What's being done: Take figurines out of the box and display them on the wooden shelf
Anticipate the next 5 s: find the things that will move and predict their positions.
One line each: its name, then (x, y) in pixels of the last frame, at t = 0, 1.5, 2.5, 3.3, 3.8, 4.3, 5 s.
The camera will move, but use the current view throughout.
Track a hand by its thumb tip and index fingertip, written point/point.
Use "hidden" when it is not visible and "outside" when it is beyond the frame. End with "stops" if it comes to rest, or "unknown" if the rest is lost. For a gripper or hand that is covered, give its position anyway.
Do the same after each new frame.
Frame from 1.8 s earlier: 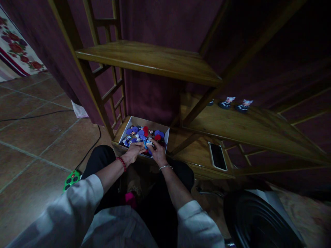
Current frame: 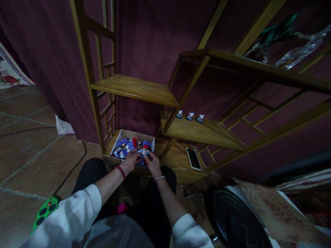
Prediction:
white figurine with light blue base: (144, 152) (180, 155) (214, 140) (221, 135) (224, 131) (224, 125) (220, 121)
left hand: (143, 155)/(141, 150) (177, 160)/(179, 157) (209, 146)/(213, 143) unknown
right hand: (144, 155)/(144, 151) (179, 162)/(180, 153) (212, 146)/(213, 141) (220, 140)/(219, 135) (221, 136)/(222, 132) (223, 129)/(224, 126) (218, 125)/(219, 122)

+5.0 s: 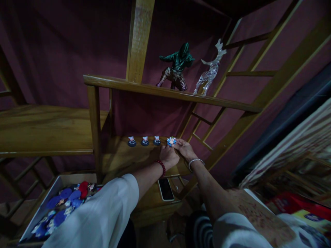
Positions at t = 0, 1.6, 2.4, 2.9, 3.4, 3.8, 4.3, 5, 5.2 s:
left hand: (175, 156)/(176, 150) (176, 155)/(172, 149) (176, 154)/(173, 149) (176, 155)/(173, 149) (176, 156)/(172, 149) (174, 160)/(173, 155) (171, 171)/(171, 167) (167, 188)/(170, 180) (164, 194)/(168, 185)
right hand: (171, 145)/(173, 141) (170, 145)/(169, 141) (170, 145)/(169, 140) (170, 145)/(169, 141) (172, 144)/(173, 139) (177, 147)/(177, 144) (174, 156)/(172, 155) (169, 172)/(166, 169) (167, 179)/(163, 174)

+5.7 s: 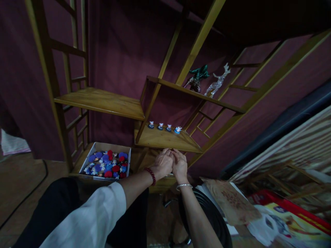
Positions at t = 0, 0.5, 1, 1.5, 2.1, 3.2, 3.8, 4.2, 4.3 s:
left hand: (172, 161)/(174, 155) (163, 166)/(165, 159) (150, 171)/(153, 165) (138, 174)/(142, 168) (124, 173)/(126, 174) (107, 179)/(108, 176) (99, 185)/(101, 172) (96, 187)/(100, 172) (95, 186)/(100, 173)
right hand: (174, 156)/(171, 152) (165, 160)/(161, 156) (152, 166)/(148, 162) (142, 172)/(138, 165) (128, 173)/(124, 170) (111, 176)/(106, 174) (107, 176)/(103, 175) (107, 175)/(102, 174) (106, 174)/(102, 173)

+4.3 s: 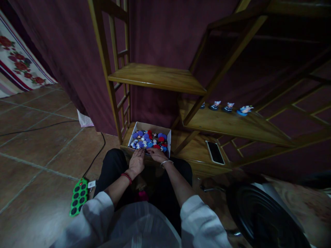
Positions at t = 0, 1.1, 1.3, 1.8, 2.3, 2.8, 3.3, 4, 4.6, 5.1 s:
left hand: (142, 161)/(145, 151) (141, 159)/(146, 151) (140, 156)/(145, 151) (140, 149)/(142, 148) (141, 148)/(143, 148) (145, 148)/(144, 146) (145, 148)/(144, 146) (145, 146)/(144, 147) stops
right hand: (150, 152)/(146, 150) (146, 151)/(146, 149) (145, 151)/(146, 149) (145, 149)/(147, 149) (151, 149)/(148, 148) (152, 151)/(150, 149) (153, 153)/(151, 149) (152, 152)/(151, 150) (154, 150)/(152, 147) (162, 150)/(159, 146)

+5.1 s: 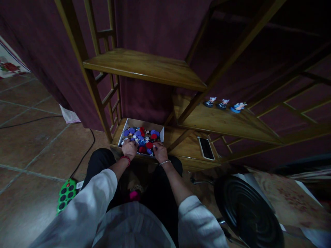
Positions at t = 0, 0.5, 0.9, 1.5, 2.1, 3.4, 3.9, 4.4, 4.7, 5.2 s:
left hand: (138, 144)/(135, 145) (138, 144)/(135, 145) (138, 144)/(135, 146) (137, 144)/(137, 141) (137, 144)/(138, 140) (138, 143)/(139, 140) (138, 144)/(138, 139) (142, 147)/(143, 146) stops
right hand: (155, 148)/(152, 144) (153, 149)/(152, 145) (150, 149)/(150, 145) (150, 148)/(148, 141) (150, 148)/(148, 142) (150, 149)/(149, 142) (150, 147)/(148, 145) (153, 149)/(151, 148) (151, 152)/(149, 151) (149, 153)/(147, 148)

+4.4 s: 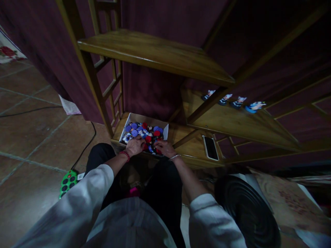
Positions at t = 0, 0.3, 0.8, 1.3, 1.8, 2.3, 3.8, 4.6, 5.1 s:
right hand: (156, 147)/(153, 146) (154, 149)/(151, 148) (152, 150)/(150, 145) (152, 143)/(151, 143) (151, 142)/(149, 142) (161, 150)/(157, 149) (158, 146)/(156, 144) (156, 150)/(153, 144) (157, 150)/(151, 143)

